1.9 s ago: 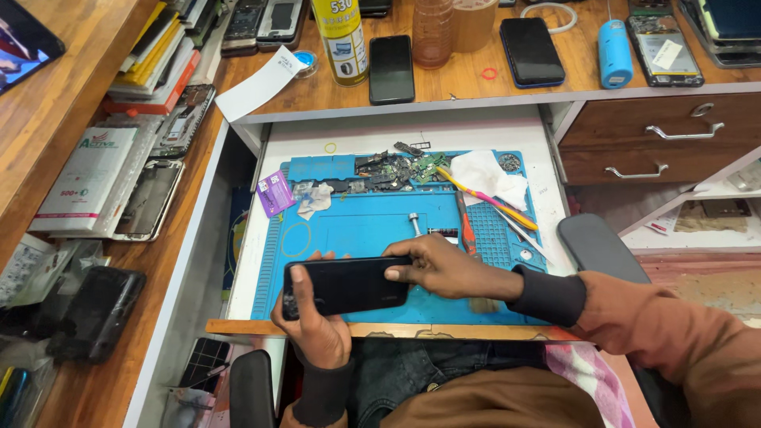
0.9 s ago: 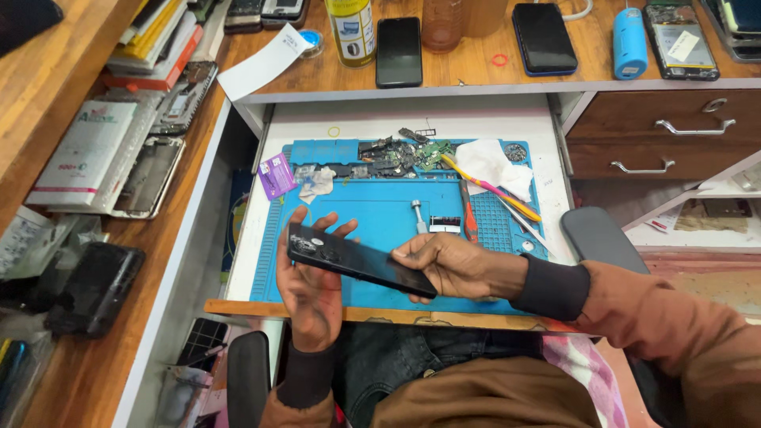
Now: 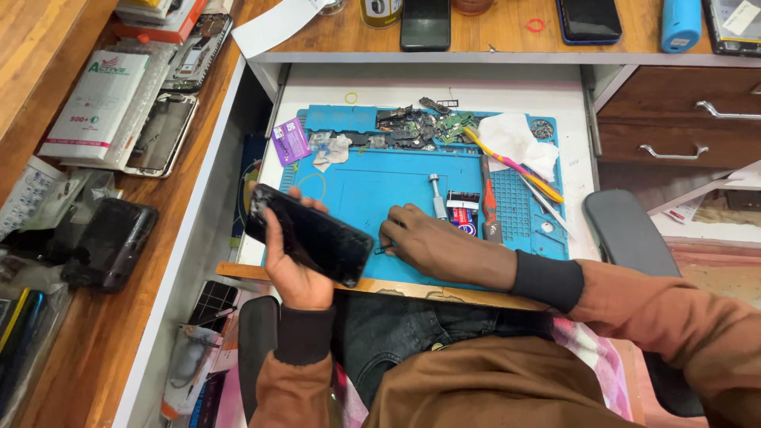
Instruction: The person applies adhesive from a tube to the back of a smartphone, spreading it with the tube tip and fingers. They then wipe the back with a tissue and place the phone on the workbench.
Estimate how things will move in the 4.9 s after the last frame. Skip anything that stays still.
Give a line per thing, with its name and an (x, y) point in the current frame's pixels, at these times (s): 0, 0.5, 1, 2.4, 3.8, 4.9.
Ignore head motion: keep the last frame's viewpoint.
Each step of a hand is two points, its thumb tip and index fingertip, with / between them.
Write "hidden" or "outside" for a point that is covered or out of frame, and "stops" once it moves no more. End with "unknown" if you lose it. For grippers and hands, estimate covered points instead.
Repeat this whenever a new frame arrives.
black smartphone with cracked glass: (309, 235) (343, 243) (343, 246) (345, 242) (361, 250) (368, 259)
small black SIM tray: (382, 250) (397, 213) (386, 225) (377, 234) (381, 249) hidden
left hand: (266, 214)/(284, 190) (346, 230)/(282, 197) (350, 235)/(292, 214) (353, 248)/(320, 223) (387, 251)/(347, 236) (390, 262)/(356, 240)
right hand: (389, 256)/(385, 242) (399, 222)/(388, 209) (397, 231)/(387, 224) (397, 242)/(385, 223) (395, 262)/(381, 242) (398, 271)/(380, 256)

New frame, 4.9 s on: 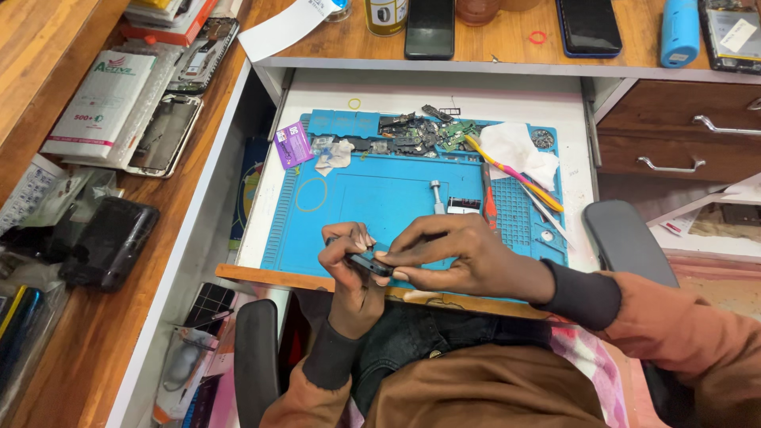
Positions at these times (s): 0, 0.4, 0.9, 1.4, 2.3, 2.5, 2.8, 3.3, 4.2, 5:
black smartphone with cracked glass: (371, 264) (367, 262) (366, 261) (361, 254) (372, 260) (380, 230) (436, 79) (423, 22) (407, 46) (407, 46)
black and red adhesive tube: (464, 208) (464, 208) (464, 208) (464, 208) (464, 208) (464, 208) (464, 208) (464, 208) (446, 231) (397, 252)
left hand: (392, 267)/(358, 244) (366, 263)/(354, 234) (378, 263)/(362, 244) (383, 250)/(365, 235) (355, 261)/(345, 230) (343, 233)/(324, 202) (338, 235)/(322, 218) (343, 237)/(337, 237) (346, 234)/(334, 234) (406, 266)/(400, 236)
right hand: (401, 277)/(383, 261) (391, 276)/(371, 258) (397, 281)/(369, 245) (397, 278)/(373, 243) (389, 296)/(363, 222) (401, 273)/(391, 193) (433, 150)/(464, 66) (404, 68)/(444, 21) (440, 215)/(426, 178) (419, 241)/(401, 230)

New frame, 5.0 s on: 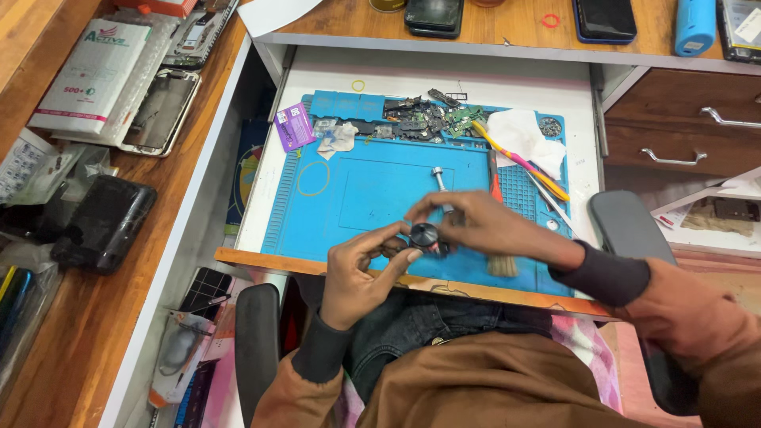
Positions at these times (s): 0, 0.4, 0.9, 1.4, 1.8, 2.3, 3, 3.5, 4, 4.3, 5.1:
black and red adhesive tube: (427, 238) (391, 223) (382, 220) (384, 221) (394, 231) (400, 234) (387, 229) (390, 227) (398, 234) (402, 238) (406, 223)
small crumpled stained tissue: (338, 139) (338, 139) (339, 146) (368, 195) (379, 214) (382, 219) (394, 167) (371, 192) (384, 224) (390, 229) (401, 131)
left hand: (415, 254)/(409, 223) (384, 236)/(376, 212) (380, 232)/(373, 213) (382, 232)/(374, 214) (385, 235)/(377, 213) (393, 238)/(386, 239) (388, 238)/(381, 221) (388, 239)/(383, 221) (393, 245)/(388, 243) (393, 248)/(391, 224) (387, 238)/(384, 222)
right hand: (428, 229)/(410, 217) (343, 148)/(334, 127) (359, 147)/(353, 133) (388, 189)/(381, 179) (399, 208)/(390, 192) (398, 212)/(387, 189) (407, 165)/(404, 151) (394, 189)/(386, 186) (406, 216)/(391, 198) (409, 217)/(400, 207) (419, 135)/(419, 125)

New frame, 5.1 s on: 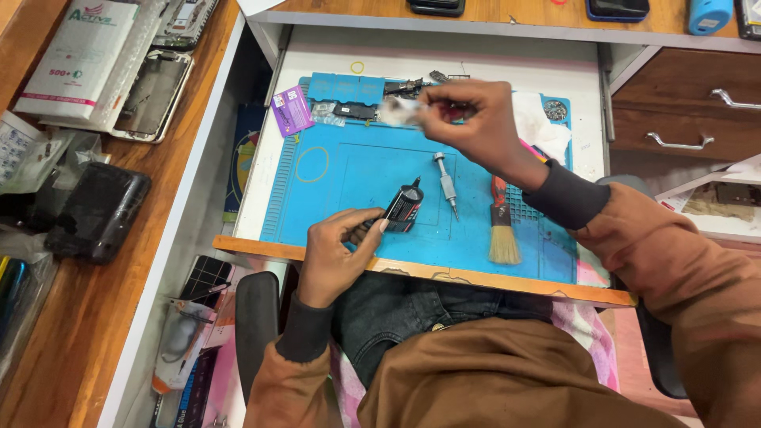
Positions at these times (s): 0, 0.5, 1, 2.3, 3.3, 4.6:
black and red adhesive tube: (404, 208) (383, 191) (413, 210) (424, 209) (429, 217) (402, 96)
small crumpled stained tissue: (400, 112) (420, 158) stops
small black tube cap: hidden hidden (348, 195) (366, 198) (394, 213) (361, 92)
left hand: (385, 225)/(381, 208) (372, 215)/(373, 201) (358, 193)/(356, 184) (373, 200)/(373, 187) (384, 209)/(393, 196) (414, 212)/(424, 198)
right hand: (418, 118)/(418, 107) (402, 189)/(384, 166) (413, 218)/(399, 193) (416, 230)/(405, 199) (417, 229)/(400, 217) (493, 52)/(486, 37)

